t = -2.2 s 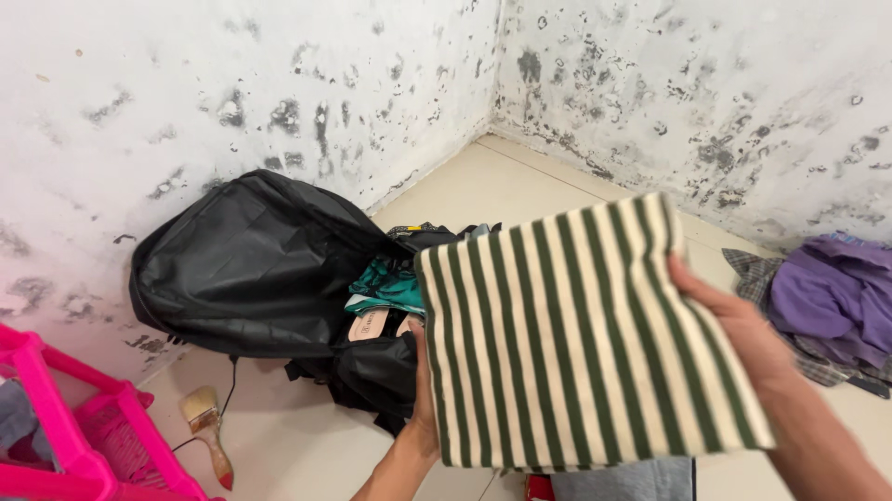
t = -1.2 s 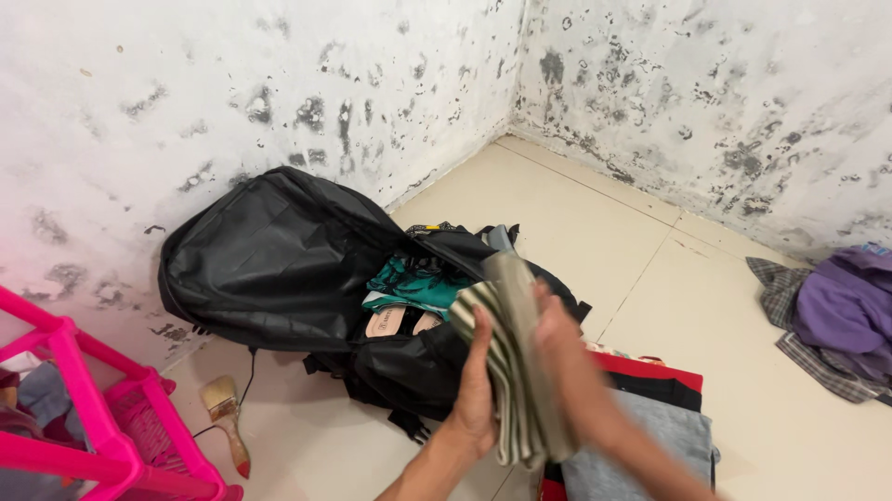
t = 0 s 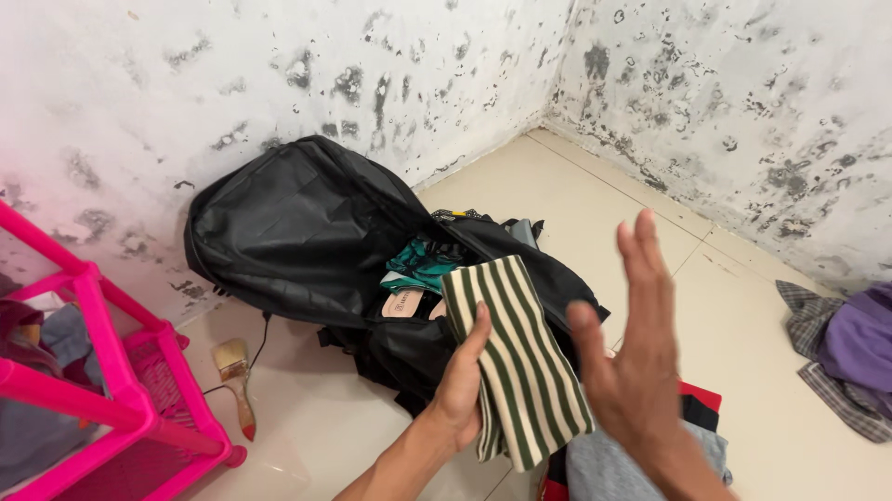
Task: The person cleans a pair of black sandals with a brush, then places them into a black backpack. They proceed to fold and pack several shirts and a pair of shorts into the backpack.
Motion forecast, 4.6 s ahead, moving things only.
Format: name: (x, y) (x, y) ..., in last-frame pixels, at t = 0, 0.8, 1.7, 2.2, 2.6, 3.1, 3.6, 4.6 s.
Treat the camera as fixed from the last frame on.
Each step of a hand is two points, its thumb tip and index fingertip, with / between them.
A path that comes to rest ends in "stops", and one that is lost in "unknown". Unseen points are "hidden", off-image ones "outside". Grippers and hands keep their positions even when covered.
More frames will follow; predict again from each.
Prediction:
green and cream striped shirt: (519, 359) (542, 340) (564, 373) (571, 344) (548, 342) (513, 365) (486, 368) (530, 305)
left hand: (479, 308)/(532, 323) (698, 450)/(659, 373) (565, 324)/(513, 232) (655, 476)/(612, 366) (480, 321)/(484, 314) (489, 319)/(503, 325) (456, 322)/(476, 326) (387, 329)/(355, 327)
right hand: (574, 314)/(620, 245) (614, 310)/(537, 288) (613, 292)/(525, 284) (604, 299)/(532, 280) (570, 312)/(537, 324) (620, 305)/(668, 238) (504, 342)/(529, 307) (543, 261)/(500, 272)

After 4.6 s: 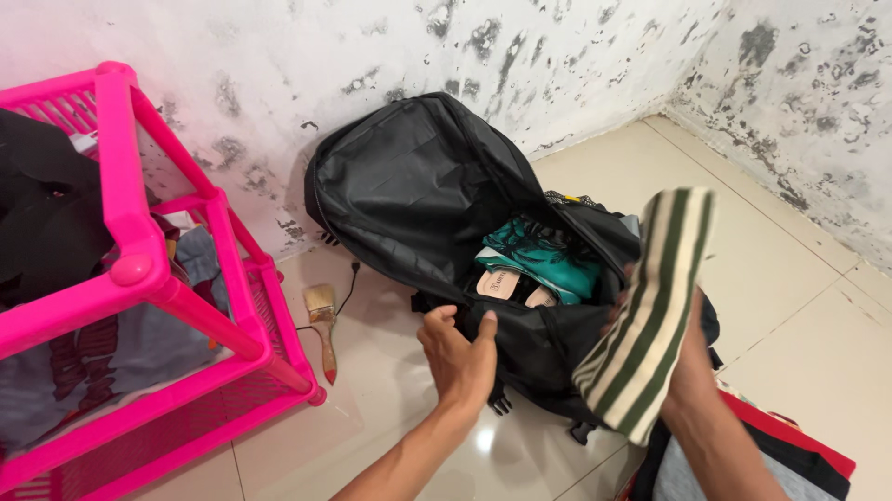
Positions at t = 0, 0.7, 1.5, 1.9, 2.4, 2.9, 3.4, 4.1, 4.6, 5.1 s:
green and cream striped shirt: (655, 317) (719, 179) (487, 283) (477, 279) (495, 289) (487, 286) (504, 302) (503, 300) (483, 280) (501, 293)
black backpack: (481, 257) (482, 262) (502, 266) (499, 270) (503, 273) (496, 267) (490, 262) (503, 265) stops
left hand: (492, 312)/(457, 303) (548, 370)/(556, 345) (537, 377)/(559, 342) (569, 386)/(555, 358) (555, 305)/(544, 267) (570, 282)/(543, 247) (568, 239)/(554, 210) (510, 264)/(484, 247) (551, 280)/(528, 245) (568, 292)/(540, 263)
right hand: (688, 273)/(627, 275) (804, 185)/(727, 158) (491, 262)/(502, 219) (476, 310)/(483, 263) (583, 232)/(584, 215) (602, 194)/(602, 191) (605, 219)/(612, 209) (517, 319)/(520, 265) (540, 315)/(548, 284) (737, 385)/(742, 370)

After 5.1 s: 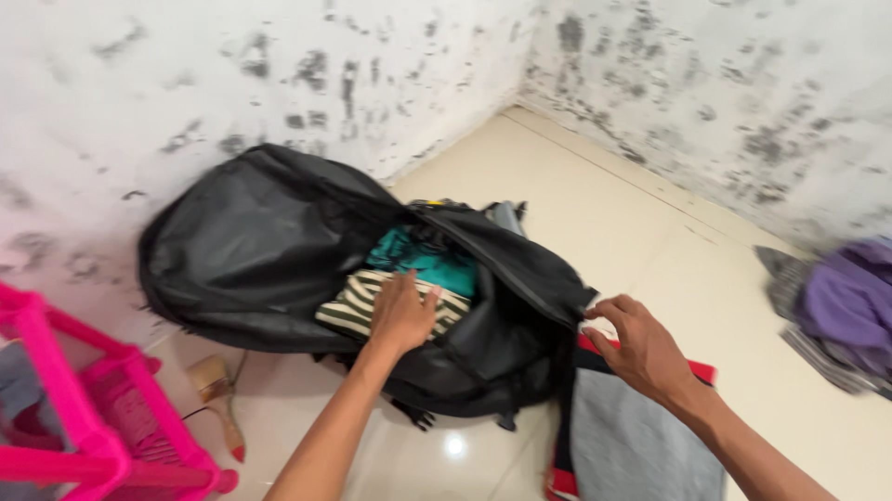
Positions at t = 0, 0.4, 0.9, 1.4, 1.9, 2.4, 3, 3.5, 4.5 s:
folded gray garment: (641, 443) (641, 443) (656, 477) (699, 446) (594, 408) (574, 391) (559, 417) (567, 402) (587, 391)
left hand: (439, 288)/(410, 266) (534, 324)/(527, 320) (537, 374)/(530, 369) (582, 425)/(571, 443) (481, 335)/(536, 339) (492, 362)/(539, 389) (525, 397)/(511, 401) (557, 391)/(538, 375) (649, 367)/(609, 285)
right hand: (589, 333)/(592, 317) (619, 423)/(632, 377) (624, 431)/(636, 392) (659, 374)/(657, 372) (546, 383)/(556, 358) (592, 340)/(586, 335) (592, 401)/(594, 398) (609, 394)/(621, 370) (644, 351)/(614, 347)

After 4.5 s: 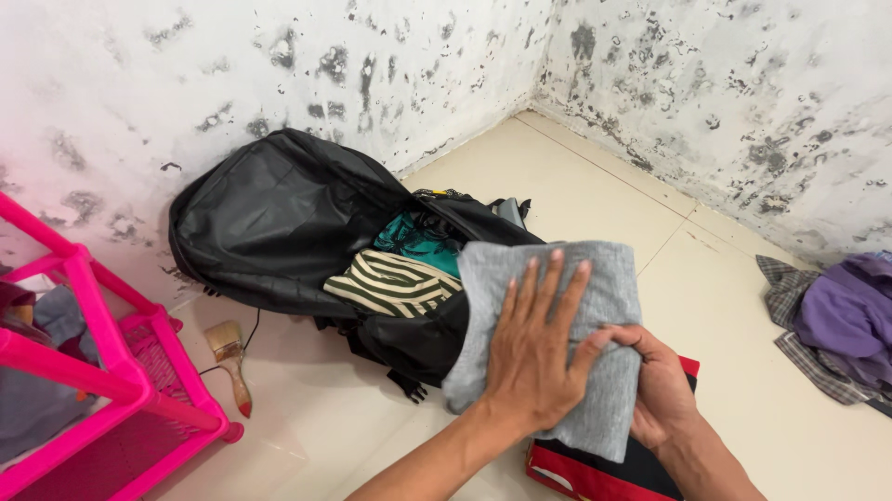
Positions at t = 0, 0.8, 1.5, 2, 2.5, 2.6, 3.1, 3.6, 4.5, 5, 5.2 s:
folded gray garment: (546, 345) (544, 341) (486, 322) (467, 343) (469, 364) (465, 372) (430, 332) (380, 282) (390, 216) (406, 222) (401, 228)
left hand: (606, 329)/(578, 258) (488, 294)/(513, 296) (479, 287)/(486, 274) (449, 289)/(494, 290) (476, 303)/(499, 318) (489, 334)/(497, 326) (439, 288)/(458, 285) (358, 244)/(367, 249) (378, 237)/(360, 240) (403, 250)/(387, 212) (457, 275)/(445, 239)
right hand: (617, 328)/(590, 325) (599, 318)/(566, 314) (490, 335)/(509, 275) (496, 314)/(514, 250) (506, 279)/(507, 268) (501, 286)/(498, 276) (499, 267)/(479, 275) (448, 307)/(448, 304) (450, 227)/(442, 210) (475, 234)/(478, 218) (515, 287)/(530, 249)

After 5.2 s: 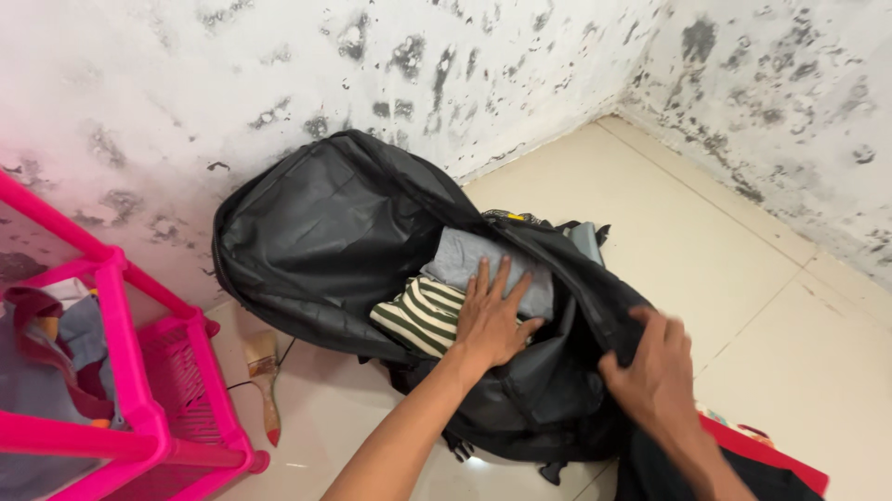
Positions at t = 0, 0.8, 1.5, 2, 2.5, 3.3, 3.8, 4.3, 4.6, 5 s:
folded gray garment: (488, 271) (459, 270) stops
black backpack: (439, 299) (453, 295) (420, 252) (419, 305) (420, 307) (444, 295) (439, 288) (440, 300) stops
left hand: (536, 320)/(526, 274) (267, 226)/(255, 261) (260, 8)/(272, 20) (361, 105)/(356, 99) (308, 135)/(297, 158) (337, 158)/(277, 157) (352, 143)/(311, 143) (429, 336)/(408, 273) (427, 370)/(412, 316) (423, 349)/(408, 318)
right hand: (610, 352)/(637, 309) (679, 274)/(661, 286) (749, 50)/(718, 56) (617, 324)/(588, 323) (576, 454)/(625, 423) (547, 273)/(528, 250) (424, 334)/(424, 286) (470, 252)/(481, 198) (431, 336)/(438, 276) (451, 358)/(459, 308)

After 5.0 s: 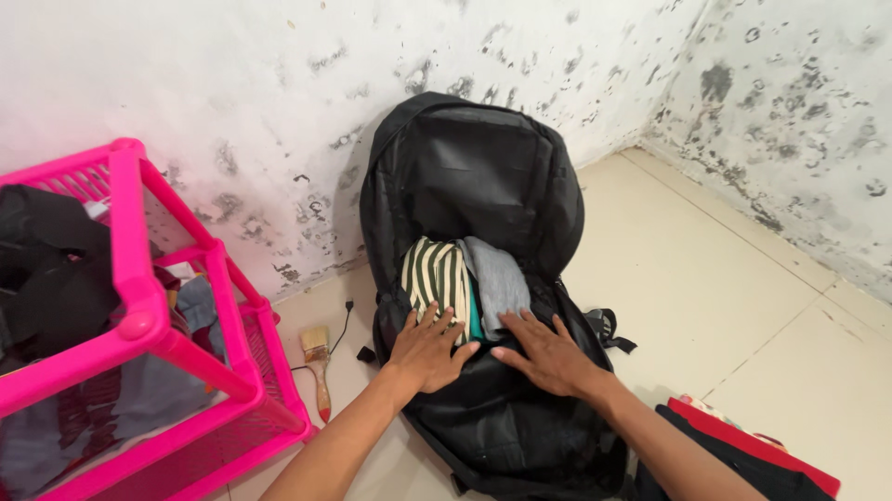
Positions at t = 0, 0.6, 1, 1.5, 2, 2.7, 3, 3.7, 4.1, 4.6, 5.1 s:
folded black and red shirts: (739, 459) (739, 459) (739, 459) (739, 459) outside outside outside (789, 439) (691, 433) (557, 426) (504, 425)
left hand: (474, 345)/(459, 322) (511, 414)/(506, 368) outside outside outside (641, 500)/outside outside (699, 405)/(758, 434) (512, 344)/(615, 333) (431, 321)/(541, 298) (384, 335)/(494, 310)
right hand: (499, 354)/(504, 314) (677, 477)/(705, 430) outside/(703, 464) outside outside outside outside outside/(775, 444) outside/(565, 442) (521, 393)/(534, 289) (430, 426)/(437, 333)

